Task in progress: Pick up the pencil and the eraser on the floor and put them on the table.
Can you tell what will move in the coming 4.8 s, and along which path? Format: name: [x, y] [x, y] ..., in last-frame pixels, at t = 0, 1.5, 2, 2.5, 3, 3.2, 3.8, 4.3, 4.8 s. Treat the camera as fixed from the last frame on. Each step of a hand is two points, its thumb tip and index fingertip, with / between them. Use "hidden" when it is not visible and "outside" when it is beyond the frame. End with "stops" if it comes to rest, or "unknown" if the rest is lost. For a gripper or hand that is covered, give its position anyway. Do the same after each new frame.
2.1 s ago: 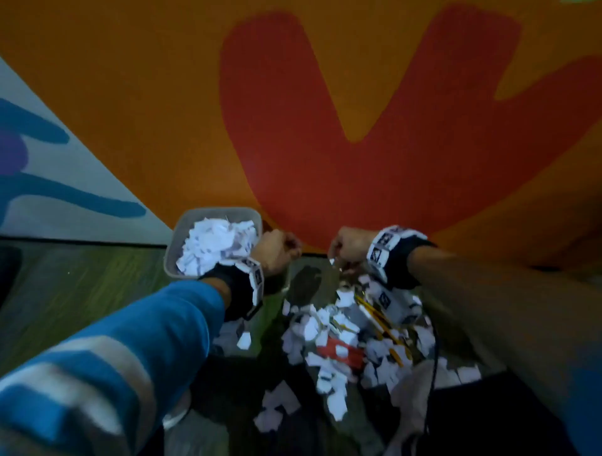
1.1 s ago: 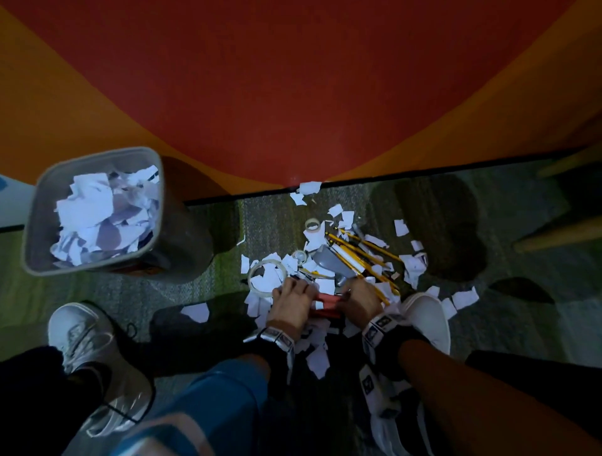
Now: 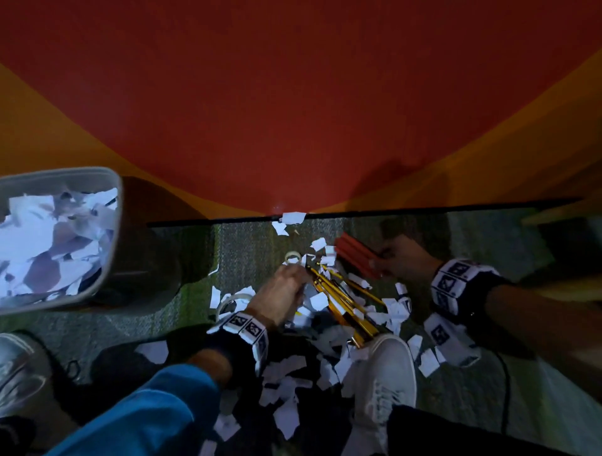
red ridged eraser block: [357, 255] [365, 246] [370, 247] stops
small grey box: hidden [379, 242] [385, 235] [395, 237] stops
yellow pencil: hidden hidden hidden [329, 301] [356, 288] [386, 277] [381, 281] [408, 254] [393, 264]
pair of yellow pencils: hidden hidden hidden hidden [339, 305] [339, 305] [349, 315] [351, 268] [349, 269]
left hand: [299, 296]/[311, 285] [326, 300]/[342, 282] [318, 302]/[327, 288] [311, 299]/[326, 300] [323, 292]/[322, 283] [317, 297]/[324, 295] [325, 319]/[330, 300] [329, 292]/[334, 291] [347, 290]/[337, 296]
right hand: [370, 264]/[377, 268] [372, 258]/[386, 252] [383, 252]/[395, 234] [335, 319]/[345, 325] [353, 282]/[353, 288] [382, 267]/[382, 270] [379, 273]/[377, 275] [405, 257]/[406, 255] [408, 277]/[403, 280]

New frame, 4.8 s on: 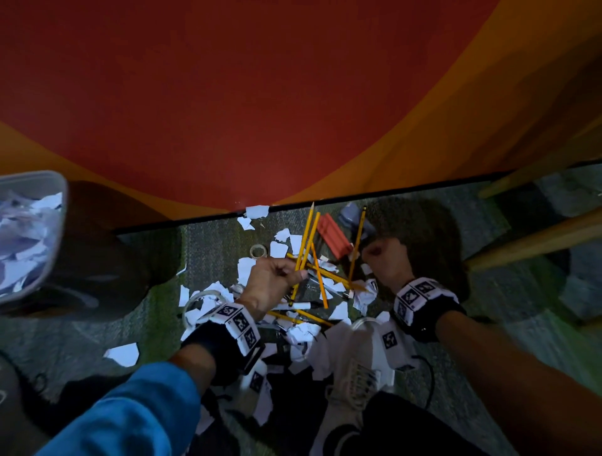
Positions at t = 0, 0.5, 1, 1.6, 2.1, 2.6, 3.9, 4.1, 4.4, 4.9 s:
yellow pencil: [357, 246] [352, 238] [348, 231] [347, 239] [347, 239] hidden hidden hidden hidden hidden
pair of yellow pencils: [305, 250] [308, 261] [273, 237] [287, 240] [299, 246] [323, 220] [343, 223] [343, 223] [343, 222] [346, 217]
orange-yellow pencil: [319, 277] [319, 277] [319, 277] [319, 277] [316, 258] [348, 221] [354, 235] [354, 236] [354, 237] [363, 233]
left hand: [306, 272]/[298, 279] [307, 285]/[301, 286] [267, 272]/[261, 274] [293, 259]/[282, 269] [312, 261]/[303, 273] [336, 244]/[329, 245] [339, 252]/[340, 248] [340, 256]/[346, 249] [342, 256]/[345, 250] [356, 254]/[346, 243]
right hand: [369, 255]/[364, 259] [348, 248]/[357, 261] [337, 275]/[341, 281] [316, 283]/[332, 264] [330, 280]/[336, 280] [352, 238]/[360, 250] [353, 254]/[367, 269] [353, 254]/[367, 267] [361, 253]/[368, 268] [371, 244]/[376, 252]

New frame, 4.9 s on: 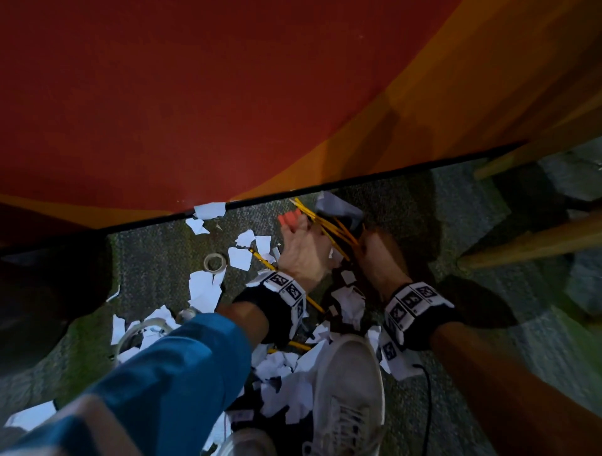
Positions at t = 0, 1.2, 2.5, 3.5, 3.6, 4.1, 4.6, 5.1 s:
orange-yellow pencil: [346, 233] [369, 254] stops
yellow pencil with dark end: hidden hidden hidden hidden hidden [209, 376] [230, 361] [210, 372]
yellow pencil: hidden hidden hidden hidden hidden [251, 380] [245, 350] [241, 327]
bunch of white paper scraps: [349, 305] [349, 305] [250, 206] hidden hidden hidden hidden hidden
left hand: [338, 259]/[325, 245] [337, 253]/[330, 250] [137, 267]/[141, 273] outside outside [93, 371]/[108, 384] [227, 335]/[223, 369] [193, 329]/[192, 361]
right hand: [356, 244]/[362, 253] [370, 294]/[362, 296] [237, 222]/[247, 206] outside outside [186, 336]/[199, 336] [245, 328]/[254, 330] [249, 329]/[259, 334]

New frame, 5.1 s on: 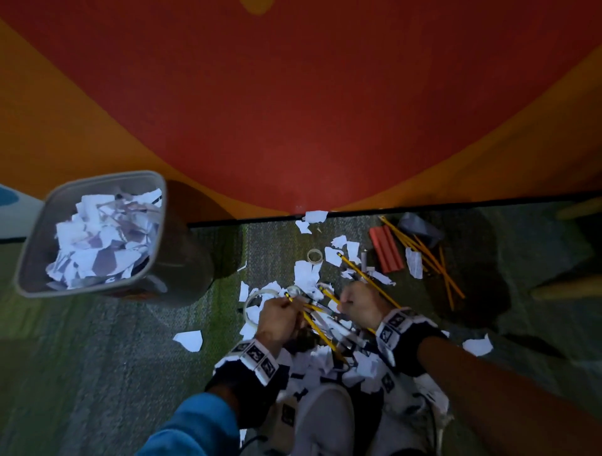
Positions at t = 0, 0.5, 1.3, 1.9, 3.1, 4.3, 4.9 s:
yellow pencil with dark end: [315, 328] [393, 254] [412, 247] stops
yellow pencil: [339, 302] [440, 245] [423, 246] stops
white paper scraps: [414, 263] [414, 263] [414, 263] [414, 263] [418, 258] [420, 260] [392, 257]
small white paper scraps: [381, 277] [381, 277] [381, 277] [380, 278] [390, 287] [385, 277] [343, 254]
left hand: [303, 297]/[302, 318] [387, 238]/[375, 238] [380, 263]/[386, 264] [386, 282]/[375, 267] [395, 289]/[392, 281] [393, 276]/[393, 275] [342, 254]/[350, 257]
right hand: [340, 307]/[350, 311] [440, 247]/[447, 249] [417, 271]/[411, 257] [421, 275]/[420, 262] [422, 275]/[421, 278] [421, 266]/[425, 267] [393, 259]/[400, 266]

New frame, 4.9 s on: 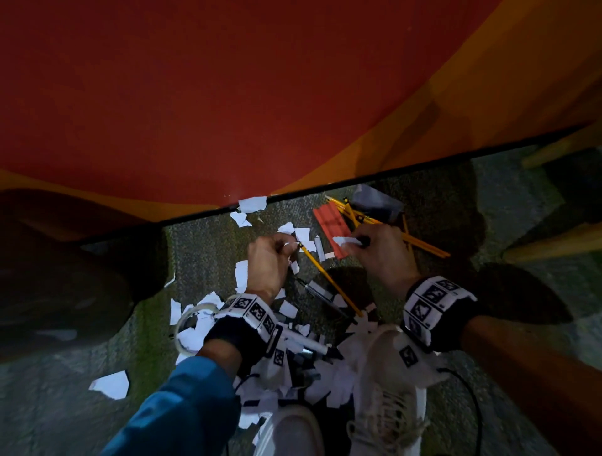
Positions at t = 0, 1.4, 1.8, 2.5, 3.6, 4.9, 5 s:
white paper scraps: [346, 242] [308, 255] [306, 259] [307, 204] hidden hidden hidden
small white paper scraps: [291, 245] [273, 232] [268, 227] [259, 216] hidden hidden hidden
left hand: [289, 245]/[298, 249] [280, 235]/[285, 239] [276, 235]/[287, 222] [257, 224]/[258, 221] outside [252, 320]/[263, 304] [251, 315]/[259, 296]
right hand: [347, 244]/[356, 252] [312, 252]/[312, 248] [320, 253]/[314, 254] [305, 210]/[307, 210] outside [337, 298]/[340, 294] [340, 296]/[339, 294]

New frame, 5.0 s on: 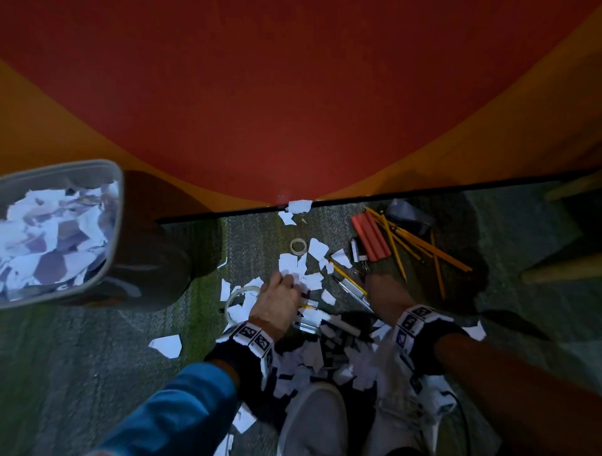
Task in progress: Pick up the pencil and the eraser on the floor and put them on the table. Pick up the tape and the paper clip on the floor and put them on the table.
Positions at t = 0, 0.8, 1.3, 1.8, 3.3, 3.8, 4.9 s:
long yellow pencil: [349, 279] [353, 282] [406, 233] [409, 246] stops
small white tape roll: hidden hidden [280, 286] hidden hidden [278, 284] [353, 256]
left hand: [293, 300]/[299, 286] [302, 301]/[305, 296] [390, 245]/[385, 245] [314, 269]/[326, 268] [305, 268]/[312, 269] [268, 296]/[273, 294] [295, 257]/[304, 244]
right hand: [372, 293]/[371, 292] [385, 293]/[385, 294] [416, 257]/[417, 254] [386, 287]/[384, 289] [372, 285]/[384, 295] [344, 292]/[345, 295] [356, 252]/[352, 254]

